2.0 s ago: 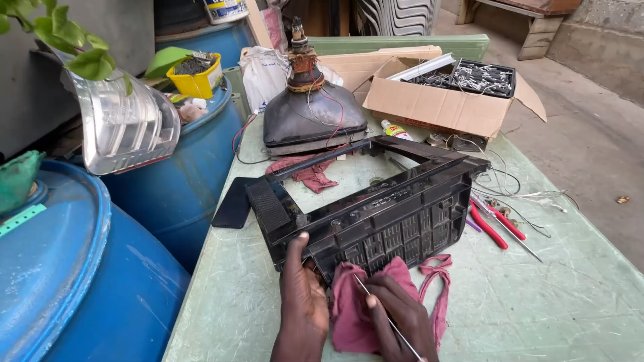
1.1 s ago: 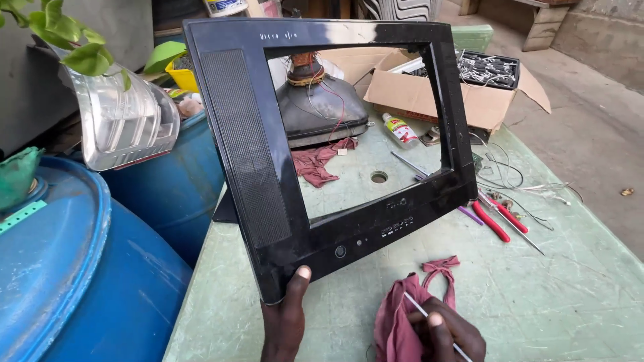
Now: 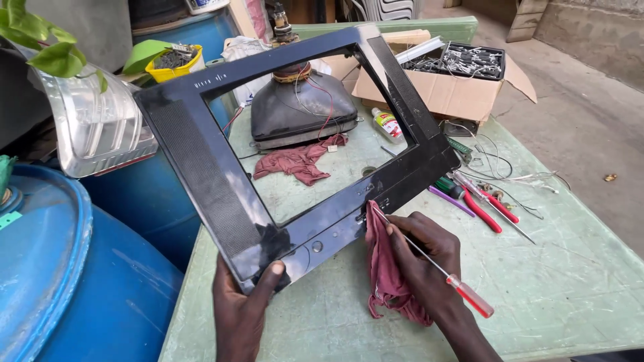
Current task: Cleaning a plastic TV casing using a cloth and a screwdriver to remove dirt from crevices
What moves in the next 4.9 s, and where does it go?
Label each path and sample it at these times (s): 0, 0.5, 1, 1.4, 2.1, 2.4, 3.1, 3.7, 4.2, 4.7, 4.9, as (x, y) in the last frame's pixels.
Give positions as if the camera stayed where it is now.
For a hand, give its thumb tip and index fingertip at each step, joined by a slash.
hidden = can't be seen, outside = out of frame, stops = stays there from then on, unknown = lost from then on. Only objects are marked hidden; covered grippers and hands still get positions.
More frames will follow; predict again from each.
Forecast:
pink cloth with straps: (390, 269) (417, 246) (394, 257) (407, 254) (371, 288) (296, 324) (305, 324) (344, 306) (383, 278) (405, 254) (422, 240)
red-handled screwdriver: (441, 269) (499, 196) (458, 233) (455, 205) (441, 217) (328, 337) (369, 299) (416, 252) (453, 247) (457, 243) (470, 220)
left hand: (280, 263)/(248, 229) (282, 266)/(256, 236) (279, 261)/(252, 228) (282, 260)/(256, 228) (278, 261)/(260, 237) (231, 257)/(249, 233) (230, 257)/(259, 241) (227, 259)/(245, 229) (264, 253)/(250, 230) stops
right hand: (390, 226)/(379, 226) (428, 180)/(426, 189) (398, 200)/(396, 209) (399, 187)/(396, 198) (367, 214)/(364, 228) (286, 281)/(286, 285) (300, 260)/(304, 287) (347, 232)/(343, 251) (384, 218)/(381, 226) (409, 202)/(403, 211) (432, 180)/(428, 188)

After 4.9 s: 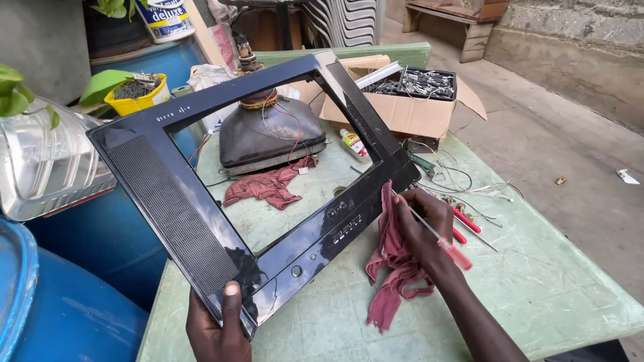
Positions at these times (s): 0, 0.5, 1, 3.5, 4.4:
black plastic TV casing: (317, 229) (319, 228) (327, 228) (358, 252) (314, 261)
pink cloth with straps: (392, 256) (391, 256) (405, 244) (419, 269) (461, 199)
red-handled screwdriver: (435, 233) (414, 235) (422, 213) (483, 226) (542, 145)
left hand: (231, 285)/(215, 260) (235, 286)/(222, 262) (241, 290)/(229, 267) (300, 212)/(216, 115) (322, 170)/(286, 141)
right hand: (397, 197)/(394, 205) (396, 194)/(397, 208) (413, 176)/(415, 189) (425, 225)/(425, 234) (461, 108)/(458, 126)

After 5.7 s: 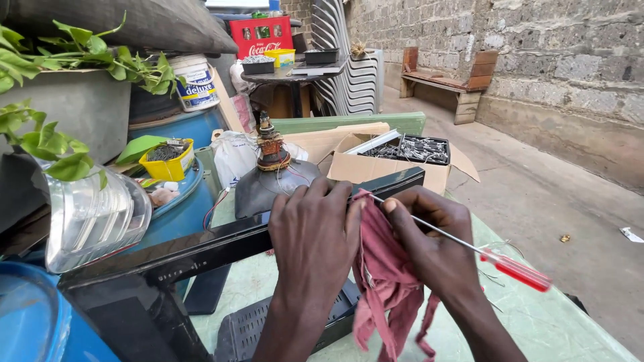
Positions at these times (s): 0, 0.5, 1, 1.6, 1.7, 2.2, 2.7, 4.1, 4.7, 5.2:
black plastic TV casing: (252, 322) (326, 312) (332, 312) (324, 308) (326, 309) (316, 315) (314, 318) (309, 320) (278, 325) (272, 318)
pink cloth with straps: (384, 271) (380, 283) (389, 280) (383, 285) (380, 285) (375, 284) (371, 285) (378, 284) (368, 280) (350, 281)
red-handled screwdriver: (471, 248) (507, 346) (464, 262) (413, 291) stops
clear-handled screwdriver: (466, 262) (466, 262) (466, 262) (450, 258) (447, 258) (509, 234) (446, 243) (444, 223) (381, 238) (352, 229)
left hand: (363, 200)/(349, 191) (354, 188)/(358, 177) (356, 189)/(363, 191) (363, 194)/(356, 193) (362, 193)/(355, 192) (355, 186)/(346, 193) (355, 183)/(342, 194) (346, 206)/(339, 193) (185, 296)/(168, 274) (202, 288)/(177, 265)
right hand: (387, 201)/(388, 223) (429, 312)/(430, 326) (431, 283)/(466, 299) (457, 266)/(457, 270) (456, 269)/(455, 270) (498, 239)/(500, 237) (433, 227)/(426, 221) (424, 197)/(426, 202) (389, 203)/(389, 212) (368, 196)/(367, 206)

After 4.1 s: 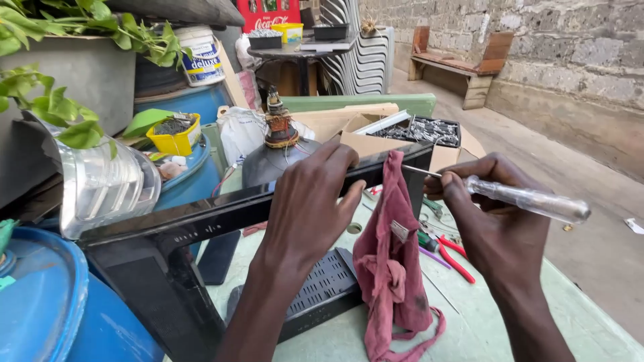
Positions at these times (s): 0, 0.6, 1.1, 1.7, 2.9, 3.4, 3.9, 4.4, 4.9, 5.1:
black plastic TV casing: (322, 292) (290, 297) (285, 289) (290, 285) (287, 291) (279, 298) (298, 286) (299, 185) (305, 285) (303, 288)
pink cloth with straps: (392, 259) (383, 255) (366, 254) (355, 264) (335, 273) (315, 281) (247, 311) (205, 327) (256, 306) (253, 313)
clear-handled screwdriver: (483, 188) (437, 199) (412, 189) (379, 205) (354, 234) (374, 222) (294, 270) (175, 349) (312, 201) (275, 219)
left hand: (362, 182)/(355, 168) (200, 266)/(182, 244) (216, 258)/(191, 236) (226, 253)/(202, 236) (230, 254)/(202, 233) (233, 252)/(207, 231) (231, 249)/(207, 227) (233, 250)/(214, 234) (232, 249)/(210, 225) (234, 248)/(220, 235)
right hand: (444, 173)/(445, 179) (408, 178)/(407, 188) (387, 170)/(385, 181) (360, 181)/(359, 192) (338, 200)/(339, 211) (348, 195)/(344, 205) (285, 227)/(280, 244) (211, 266)/(208, 282) (292, 190)/(291, 207) (272, 208)/(266, 214)

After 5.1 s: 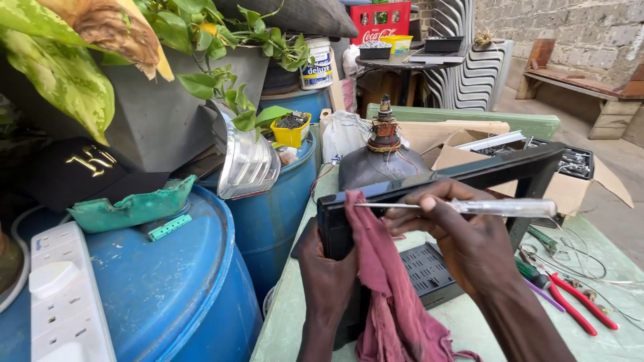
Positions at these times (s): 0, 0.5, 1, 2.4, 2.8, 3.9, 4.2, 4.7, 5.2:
black plastic TV casing: (423, 282) (420, 281) (420, 280) (421, 282) (395, 280) (400, 284) (412, 276) (412, 276) (412, 266)
pink cloth with straps: (390, 287) (382, 288) (382, 290) (382, 292) (432, 282) (443, 279) (489, 278) (508, 274) (502, 278)
clear-handled screwdriver: (458, 207) (455, 210) (457, 208) (480, 227) (525, 248) (570, 215) (633, 202) outside outside
left hand: (365, 231)/(353, 219) (364, 235)/(351, 219) (366, 235)/(352, 220) (372, 234)/(353, 210) (374, 232)/(349, 209) (371, 235)/(344, 211) (368, 234)/(344, 214) (352, 229)/(331, 211) (321, 201)/(298, 180)
right hand: (422, 202)/(410, 207) (416, 206)/(404, 208) (414, 202)/(408, 207) (439, 216)/(427, 216) (486, 217)/(475, 212) (520, 195)/(510, 193) (592, 175)/(584, 176) (612, 171)/(600, 178) (616, 186)/(607, 189)

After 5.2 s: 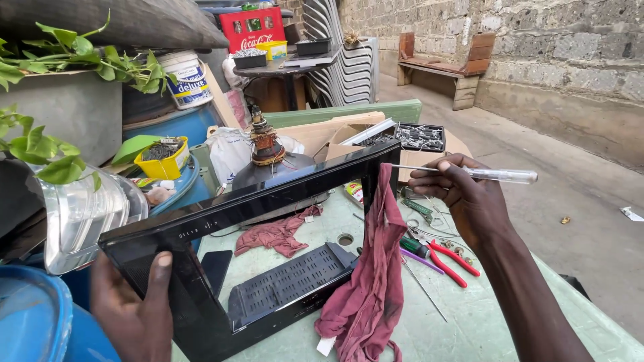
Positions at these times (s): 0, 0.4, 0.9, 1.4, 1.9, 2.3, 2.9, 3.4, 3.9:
black plastic TV casing: (292, 290) (283, 298) (283, 298) (283, 298) (283, 298) (328, 277) stops
pink cloth with straps: (374, 274) (383, 274) (381, 295) (380, 298) (425, 261) (406, 230) (403, 231) (404, 228) (395, 236)
clear-handled screwdriver: (468, 173) (471, 226) (489, 298) (468, 315) (501, 225) (479, 183) (475, 155) (463, 158) (469, 153)
left hand: (164, 254)/(130, 236) (406, 256)/(370, 216) (370, 230)/(378, 238) (360, 252)/(365, 234) (369, 185)/(373, 161) (364, 185)/(339, 173) stops
right hand: (438, 166)/(433, 169) (446, 219)/(437, 224) (459, 284)/(445, 284) (447, 300)/(430, 283) (471, 209)/(461, 189) (446, 174)/(430, 163) (432, 144)/(420, 143) (423, 145)/(411, 144) (430, 143)/(413, 140)

